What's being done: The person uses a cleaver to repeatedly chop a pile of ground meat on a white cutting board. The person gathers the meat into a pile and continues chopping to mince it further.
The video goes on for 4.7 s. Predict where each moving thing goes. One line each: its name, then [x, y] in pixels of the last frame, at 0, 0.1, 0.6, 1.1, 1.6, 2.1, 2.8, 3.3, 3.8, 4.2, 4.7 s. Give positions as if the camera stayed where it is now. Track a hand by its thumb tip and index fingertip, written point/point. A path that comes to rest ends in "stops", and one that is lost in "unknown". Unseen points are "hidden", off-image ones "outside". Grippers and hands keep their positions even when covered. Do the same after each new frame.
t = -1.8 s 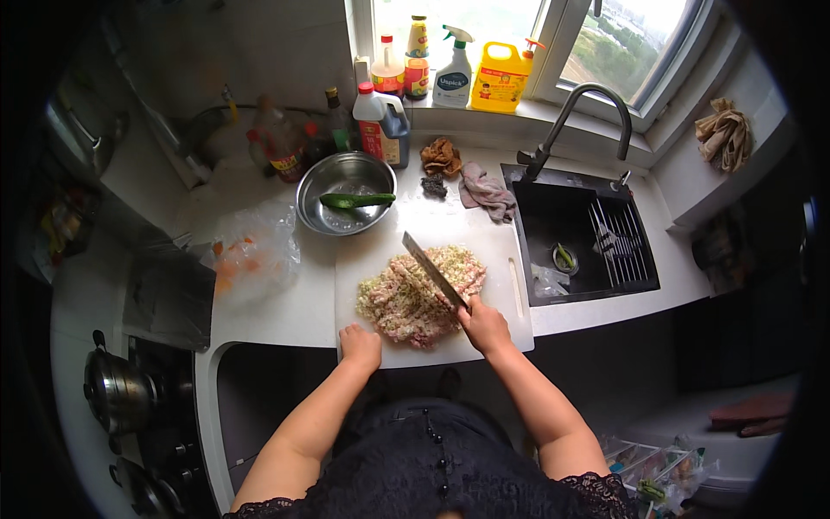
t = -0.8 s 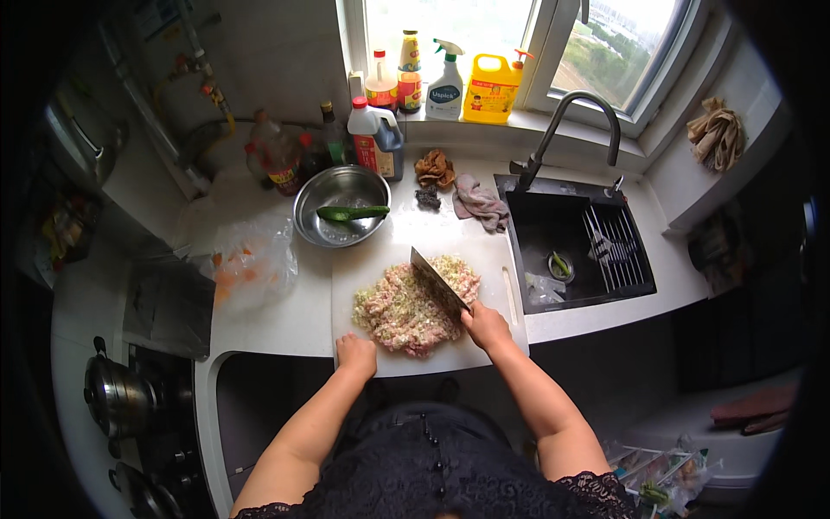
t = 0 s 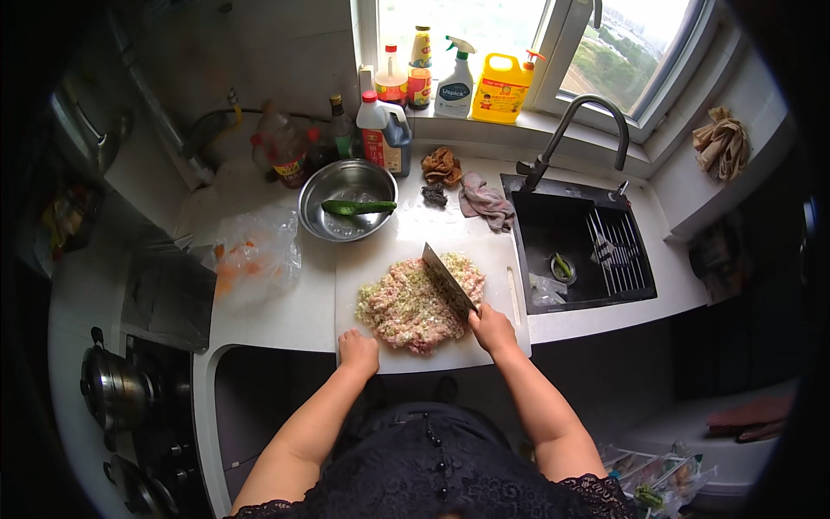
steel cleaver: [449, 282] [448, 281] [447, 282] [441, 279] [443, 271] [452, 274] [459, 268] [454, 272] [457, 277] [452, 278] [497, 268]
right hand: [471, 310]/[481, 314] [473, 310]/[482, 313] [468, 313]/[478, 316] [463, 312]/[474, 314] [465, 306]/[476, 306] [474, 305]/[484, 309] [478, 306]/[487, 309] [474, 305]/[484, 310] [476, 308]/[485, 313] [473, 311]/[482, 315] [516, 296]/[521, 301]

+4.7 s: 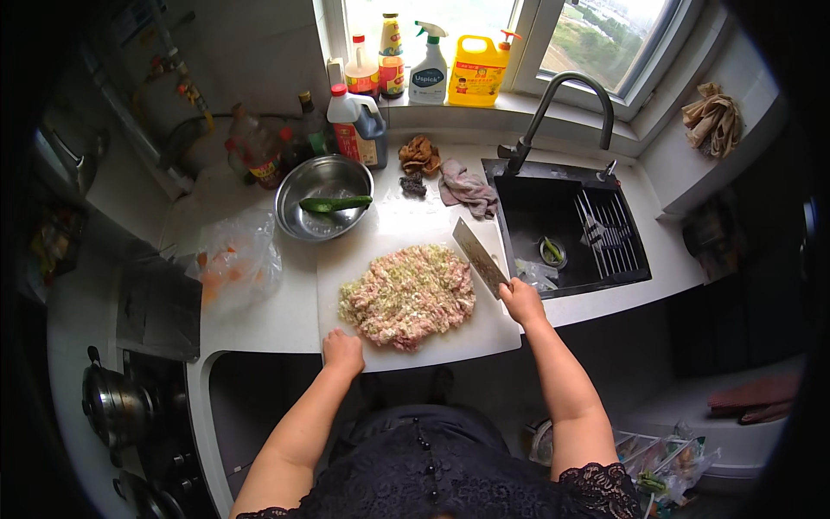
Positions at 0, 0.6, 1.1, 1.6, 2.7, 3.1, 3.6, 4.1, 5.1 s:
steel cleaver: [481, 257] [413, 281] [410, 290] [412, 288] [408, 275] [415, 270] [403, 285] [400, 283] [414, 283]
right hand: [502, 285]/[509, 290] [451, 310]/[457, 306] [447, 322]/[448, 319] [445, 322]/[452, 316] [437, 313]/[447, 312] [442, 314]/[451, 311] [432, 322]/[443, 319] [430, 323]/[440, 316] [438, 321]/[450, 318]

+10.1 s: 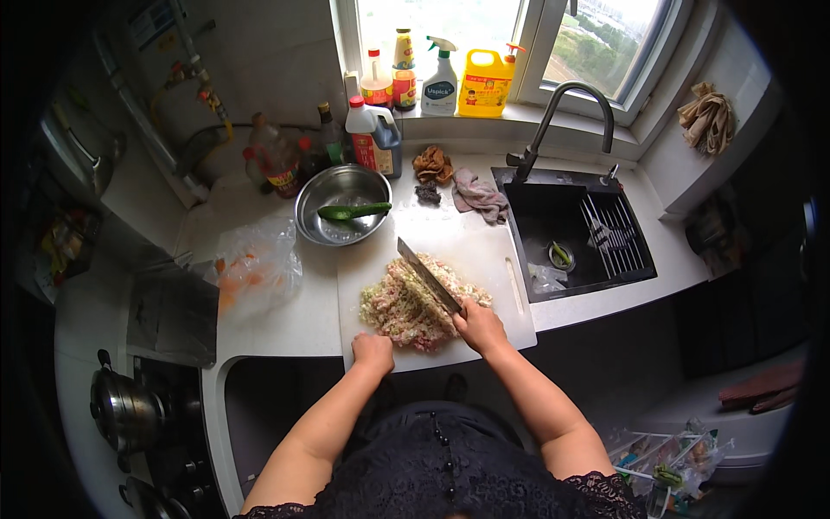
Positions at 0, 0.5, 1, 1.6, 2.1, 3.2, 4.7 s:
steel cleaver: [429, 278] [427, 287] [408, 281] [416, 281] [421, 289] [423, 278] [449, 265]
right hand: [457, 317]/[466, 314] [455, 318]/[465, 316] [438, 318]/[448, 311] [447, 315]/[457, 310] [448, 320]/[459, 316] [452, 318]/[461, 313] [471, 304]/[480, 302]

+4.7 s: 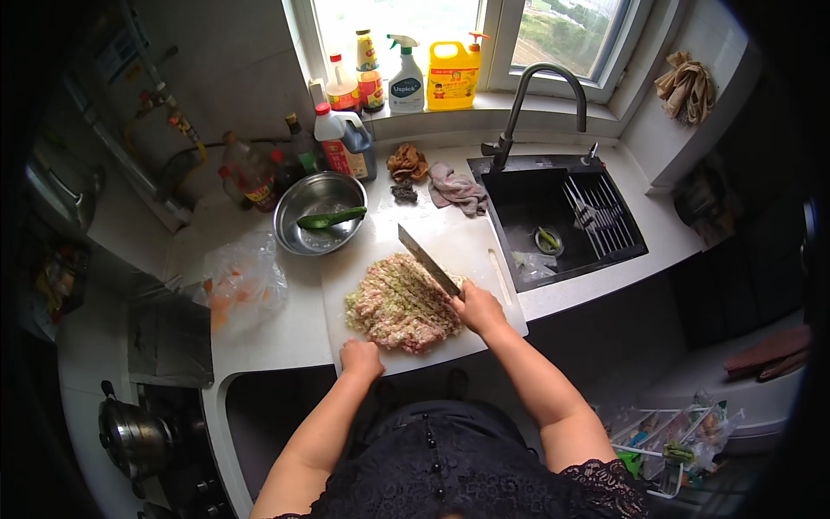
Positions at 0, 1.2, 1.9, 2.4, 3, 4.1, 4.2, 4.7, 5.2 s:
steel cleaver: [429, 262] [505, 285] [438, 276] [396, 282] [394, 287] [393, 279] [391, 274] [406, 271] [403, 279]
left hand: [376, 366]/[368, 357] [379, 366]/[368, 357] [383, 366]/[367, 356] [388, 358]/[370, 357] [395, 323]/[403, 329] [379, 324]/[378, 340] [379, 322]/[377, 339] [392, 316]/[384, 333] [386, 318]/[381, 334]
right hand: [456, 300]/[465, 296] [511, 321]/[515, 328] [444, 322]/[456, 316] [400, 332]/[414, 316] [402, 341]/[402, 334] [484, 325]/[487, 327] stops

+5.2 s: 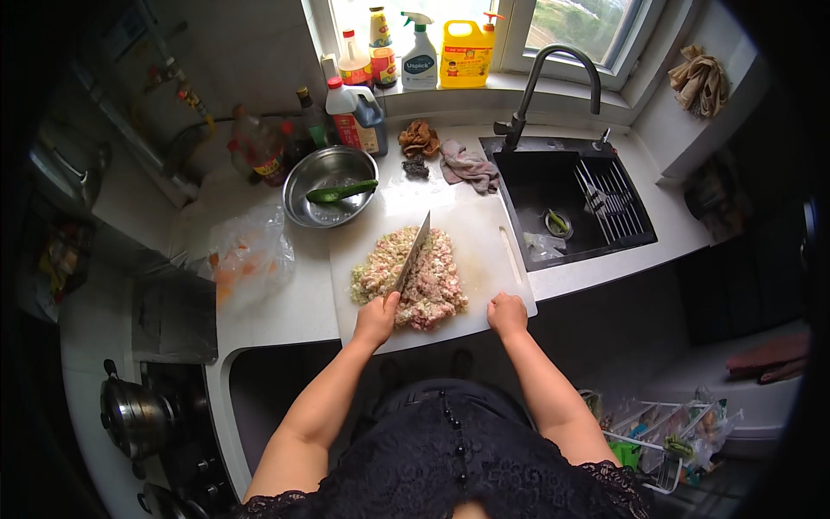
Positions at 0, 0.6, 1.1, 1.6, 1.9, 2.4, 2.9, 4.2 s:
steel cleaver: [414, 253] [415, 252] [436, 260] [347, 271] [336, 284] [358, 266] [418, 262] [407, 252]
left hand: [395, 293]/[389, 309] [396, 292]/[388, 307] [419, 296]/[408, 309] [344, 324]/[358, 342] [337, 330]/[344, 346] [353, 309]/[367, 330] [411, 305]/[393, 317] [391, 295]/[386, 316]

